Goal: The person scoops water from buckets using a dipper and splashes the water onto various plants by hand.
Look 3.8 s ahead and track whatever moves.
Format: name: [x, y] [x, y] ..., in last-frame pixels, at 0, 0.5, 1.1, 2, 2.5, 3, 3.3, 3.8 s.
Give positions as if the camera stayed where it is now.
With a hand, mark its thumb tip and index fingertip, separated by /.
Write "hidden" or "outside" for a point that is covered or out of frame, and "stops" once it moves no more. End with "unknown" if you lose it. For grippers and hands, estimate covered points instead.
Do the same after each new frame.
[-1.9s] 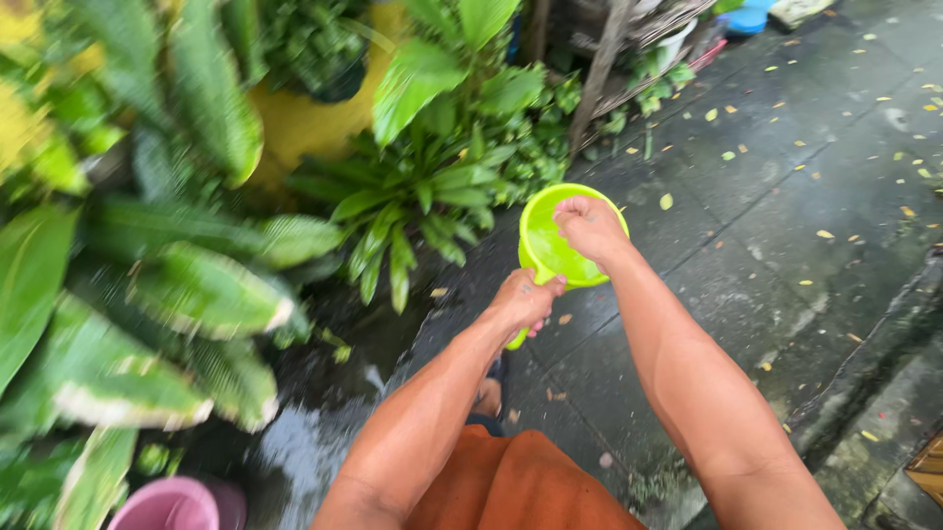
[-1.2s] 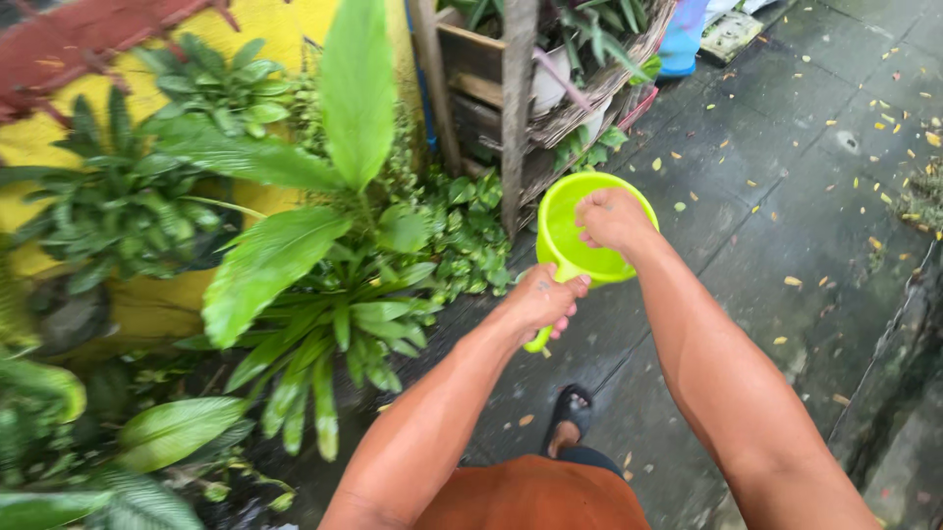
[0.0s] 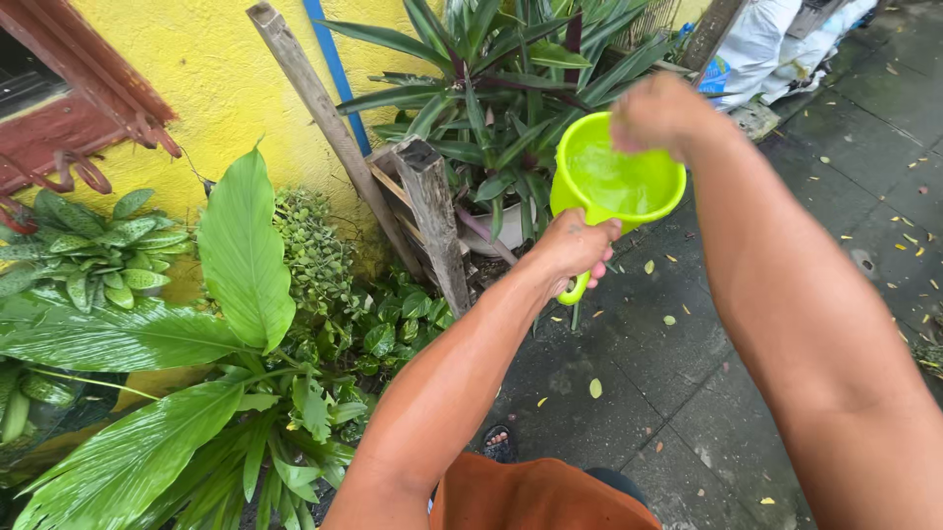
lime green plastic dipper: [616, 174] [666, 145] [642, 143] [666, 118] [670, 112] [671, 111] [668, 117] [675, 113]
left hand: [619, 223]/[610, 235] [668, 193]/[659, 208] [655, 185]/[646, 198] [685, 165]/[678, 182] [690, 159]/[680, 174] stops
right hand: [624, 120]/[621, 133] [686, 6]/[670, 5] [645, 21]/[628, 27] [654, 91]/[647, 93] [659, 19]/[649, 29] [650, 0]/outside [642, 87]/[636, 87] outside/[648, 6]

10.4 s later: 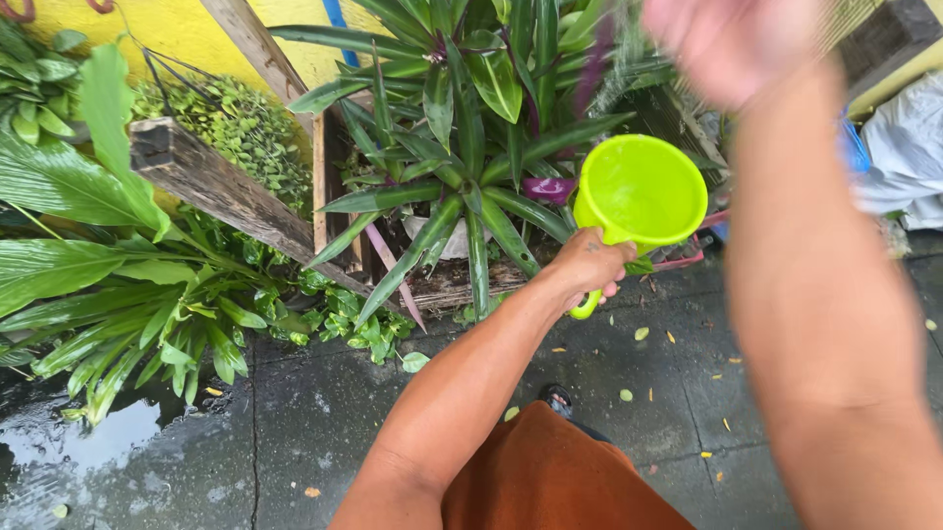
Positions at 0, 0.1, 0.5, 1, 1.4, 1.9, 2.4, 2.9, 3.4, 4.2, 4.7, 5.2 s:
lime green plastic dipper: [638, 196] [643, 192] [643, 214] [638, 227] [641, 223] [593, 195] [597, 196] [615, 197] [605, 224] [618, 225] [613, 216] [667, 192]
left hand: [636, 247]/[628, 254] [637, 245]/[629, 254] [633, 273]/[621, 277] [633, 275]/[627, 281] [634, 282]/[624, 288] [601, 251]/[595, 260] [606, 245]/[599, 251] [615, 256]/[610, 259] [611, 270]/[606, 276] [615, 282]/[606, 284] [617, 269]/[614, 270] [685, 236]/[676, 243]
right hand: outside outside [637, 205]/[634, 215] [740, 24]/[717, 23] [623, 221]/[622, 230] [616, 45]/[602, 64] [607, 67]/[595, 70] [606, 181]/[604, 191] [633, 39]/[605, 53] [591, 196]/[583, 200] [617, 195]/[618, 203] [707, 3]/outside

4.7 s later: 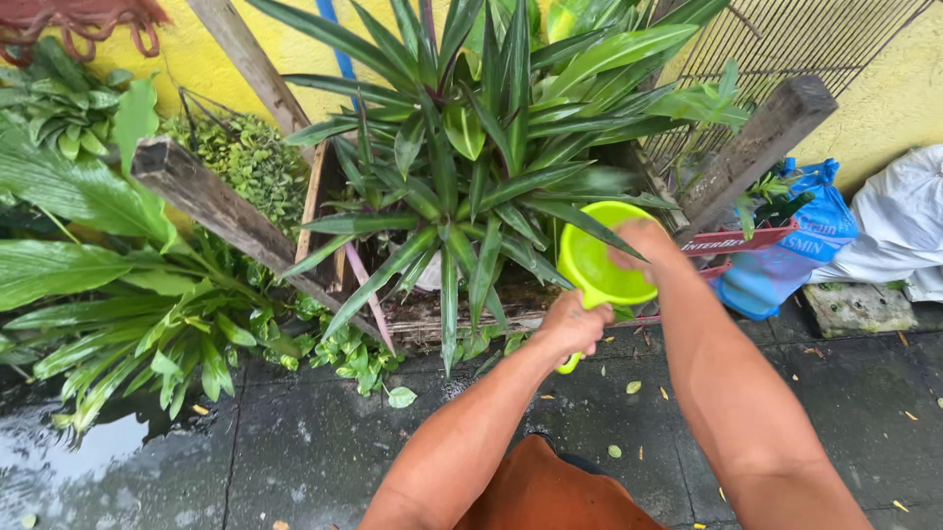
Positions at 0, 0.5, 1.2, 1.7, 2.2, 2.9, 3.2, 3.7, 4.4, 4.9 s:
lime green plastic dipper: [609, 256] [662, 239] [667, 267] [643, 233] [636, 249] [654, 233] [638, 221] [662, 235] [634, 155] [536, 27]
left hand: [609, 307]/[606, 308] [676, 282]/[668, 288] [678, 315]/[673, 320] [659, 283]/[654, 289] [657, 290]/[652, 296] [675, 282]/[662, 282] [658, 262]/[647, 268] [676, 288]/[658, 284] [653, 212]/[648, 218] [549, 81]/[548, 93]
right hand: [615, 239]/[616, 247] [701, 73]/[680, 62] [621, 253]/[607, 248] [634, 210]/[633, 219] [642, 99]/[630, 120] [611, 174]/[598, 190] [630, 64]/[625, 72] [616, 228]/[604, 222] [673, 65]/[669, 64] [600, 13]/[582, 21]

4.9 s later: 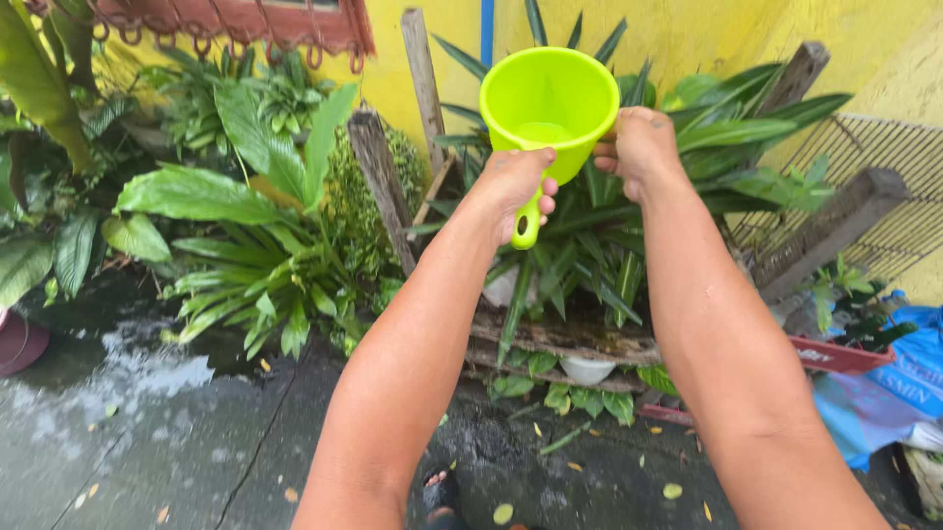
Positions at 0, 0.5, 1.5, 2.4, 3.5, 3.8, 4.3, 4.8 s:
lime green plastic dipper: [547, 109] [467, 29] [472, 86] [467, 296] [483, 309] [492, 301] [483, 308] [481, 294]
left hand: [550, 152]/[552, 163] [471, 113]/[456, 98] [497, 128]/[498, 141] [497, 342]/[496, 347] [491, 353]/[488, 358] [493, 357]/[488, 362] [485, 351]/[484, 357] [487, 341]/[482, 348]
right hand: [623, 111]/[607, 115] [531, 121]/[525, 121] [547, 58]/[548, 43] [467, 278]/[462, 264] [449, 188]/[450, 194] [505, 291]/[510, 286] [482, 224]/[472, 233] [492, 264]/[496, 264]

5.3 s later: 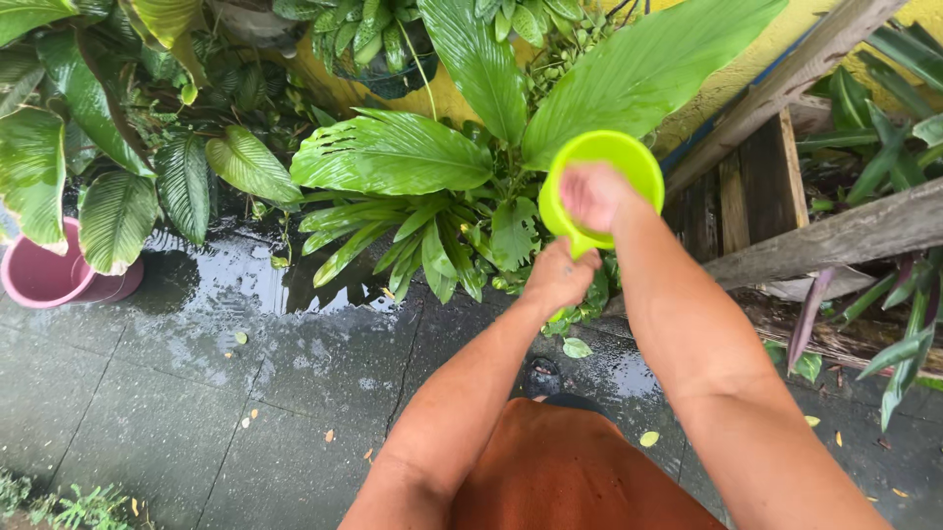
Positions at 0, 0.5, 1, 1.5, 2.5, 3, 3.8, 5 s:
lime green plastic dipper: [600, 193] [569, 202] [601, 207] [563, 181] [563, 143] [579, 128] [360, 270] [72, 353]
left hand: [594, 256]/[582, 255] [569, 253]/[560, 259] [595, 262]/[590, 266] [565, 237]/[548, 243] [583, 197]/[584, 203] [599, 231]/[576, 217] [411, 340]/[421, 346] [123, 386]/[139, 383]
right hand: [564, 164]/[551, 169] [579, 157]/[571, 155] [592, 170]/[595, 172] [637, 169]/[630, 174] [632, 135]/[633, 136] [587, 167]/[576, 164] [421, 249]/[420, 242] [123, 326]/[126, 317]

